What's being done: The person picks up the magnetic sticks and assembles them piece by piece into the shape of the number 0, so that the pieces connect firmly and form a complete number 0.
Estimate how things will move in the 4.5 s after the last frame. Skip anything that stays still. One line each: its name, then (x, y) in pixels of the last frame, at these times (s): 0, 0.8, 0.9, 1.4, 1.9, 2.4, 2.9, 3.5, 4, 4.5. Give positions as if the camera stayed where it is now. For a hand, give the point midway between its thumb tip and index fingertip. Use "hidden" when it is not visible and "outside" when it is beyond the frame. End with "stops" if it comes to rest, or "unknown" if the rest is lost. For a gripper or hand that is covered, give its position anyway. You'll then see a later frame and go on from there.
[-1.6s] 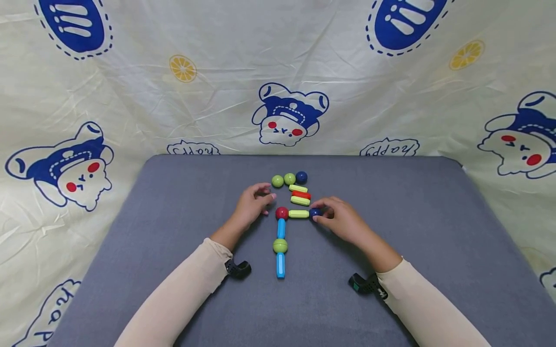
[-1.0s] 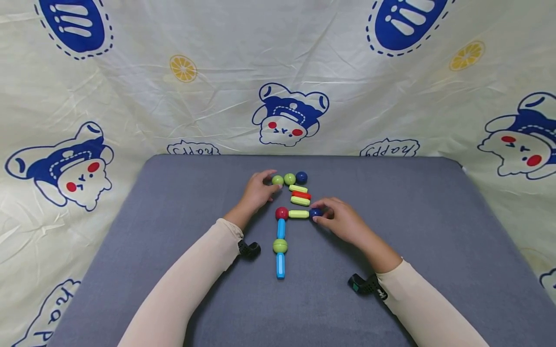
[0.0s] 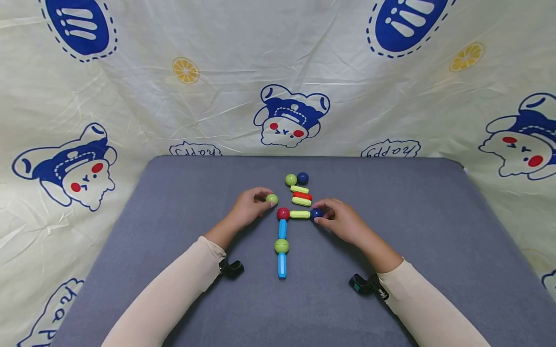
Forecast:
green magnetic ball: (272, 200) (268, 231) (269, 236) (267, 264) (280, 288) stops
left hand: (283, 199) (280, 230) (280, 235) (280, 262) (293, 288) (294, 285) stops
right hand: (323, 213) (323, 212) (323, 212) (323, 213) (323, 213) (323, 213) (323, 211) (323, 205) (314, 201) (313, 202)

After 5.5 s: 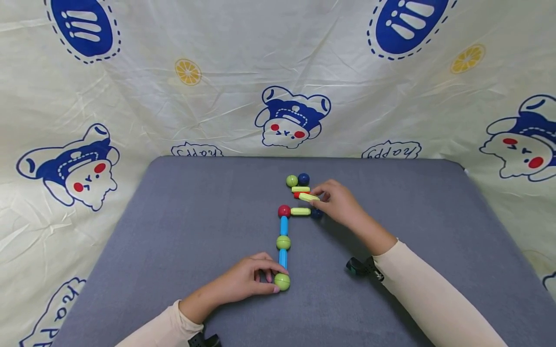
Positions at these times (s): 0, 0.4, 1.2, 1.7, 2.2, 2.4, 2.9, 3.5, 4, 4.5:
green magnetic ball: (281, 281) (281, 275) (282, 268) stops
yellow-green magnetic stick: (308, 198) (317, 217) (305, 259) (301, 268) stops
left hand: (294, 280) (294, 272) (294, 266) stops
right hand: (320, 199) (328, 218) (316, 260) (312, 267) (312, 269) (312, 269) (311, 266) (316, 245) (325, 199) (324, 183)

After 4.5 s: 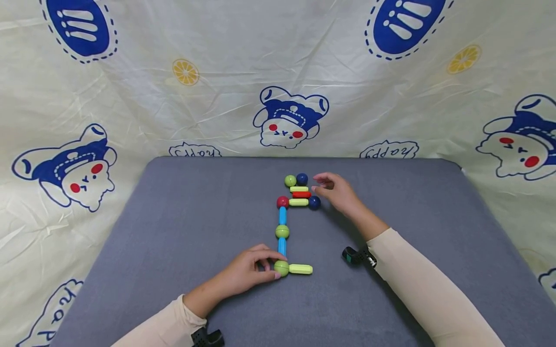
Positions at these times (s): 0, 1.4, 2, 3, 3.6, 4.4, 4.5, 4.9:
dark blue magnetic ball: (301, 179) (311, 173) (318, 201) (321, 261) (320, 268) stops
right hand: (322, 183) (321, 172) (325, 198) (328, 258) (328, 265) stops

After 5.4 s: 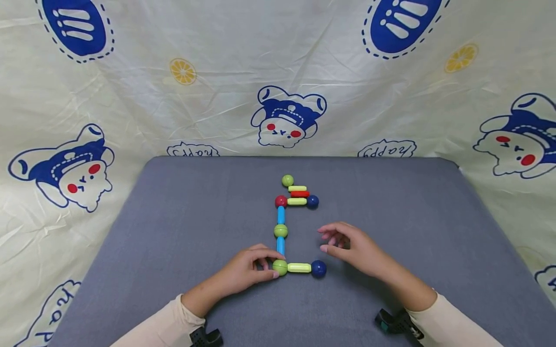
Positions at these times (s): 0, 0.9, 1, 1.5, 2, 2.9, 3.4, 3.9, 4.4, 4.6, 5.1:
red magnetic stick: (300, 194) (300, 194) (300, 194) (300, 194) (297, 194) (304, 185) (311, 197) (317, 224) (316, 243) (316, 244) (316, 247)
right hand: (328, 239) (318, 188) (317, 188) (311, 190) (308, 193) (313, 187) (319, 197) (325, 219) (322, 236) (322, 238) (323, 241)

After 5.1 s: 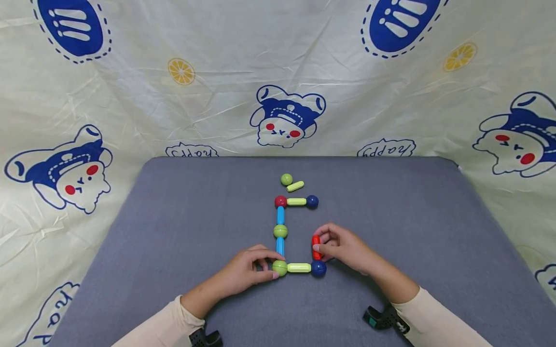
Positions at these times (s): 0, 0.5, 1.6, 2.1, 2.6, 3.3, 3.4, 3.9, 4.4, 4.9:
green magnetic ball: (287, 179) (287, 179) (287, 179) (287, 179) (287, 179) (287, 179) (287, 179) (286, 181) (289, 177) (308, 202)
left hand: (291, 266) (291, 266) (289, 255) (283, 209) (287, 187) (296, 177) (297, 177) (298, 179) (300, 177) (318, 200)

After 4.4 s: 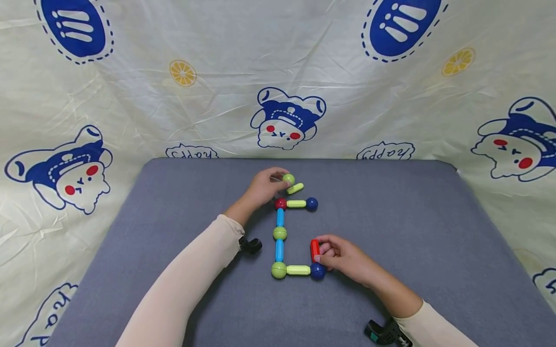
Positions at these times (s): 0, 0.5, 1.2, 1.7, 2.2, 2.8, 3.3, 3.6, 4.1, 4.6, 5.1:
green magnetic ball: (288, 179) (307, 204) (311, 230) (313, 233) stops
left hand: (299, 179) (317, 202) (321, 228) (324, 232) (326, 233) (317, 222) (295, 227) (293, 231) stops
right hand: (324, 248) (323, 247) (324, 247) (327, 243) (327, 242) (327, 242) (326, 242) (327, 236) (324, 208) (312, 188) (304, 188)

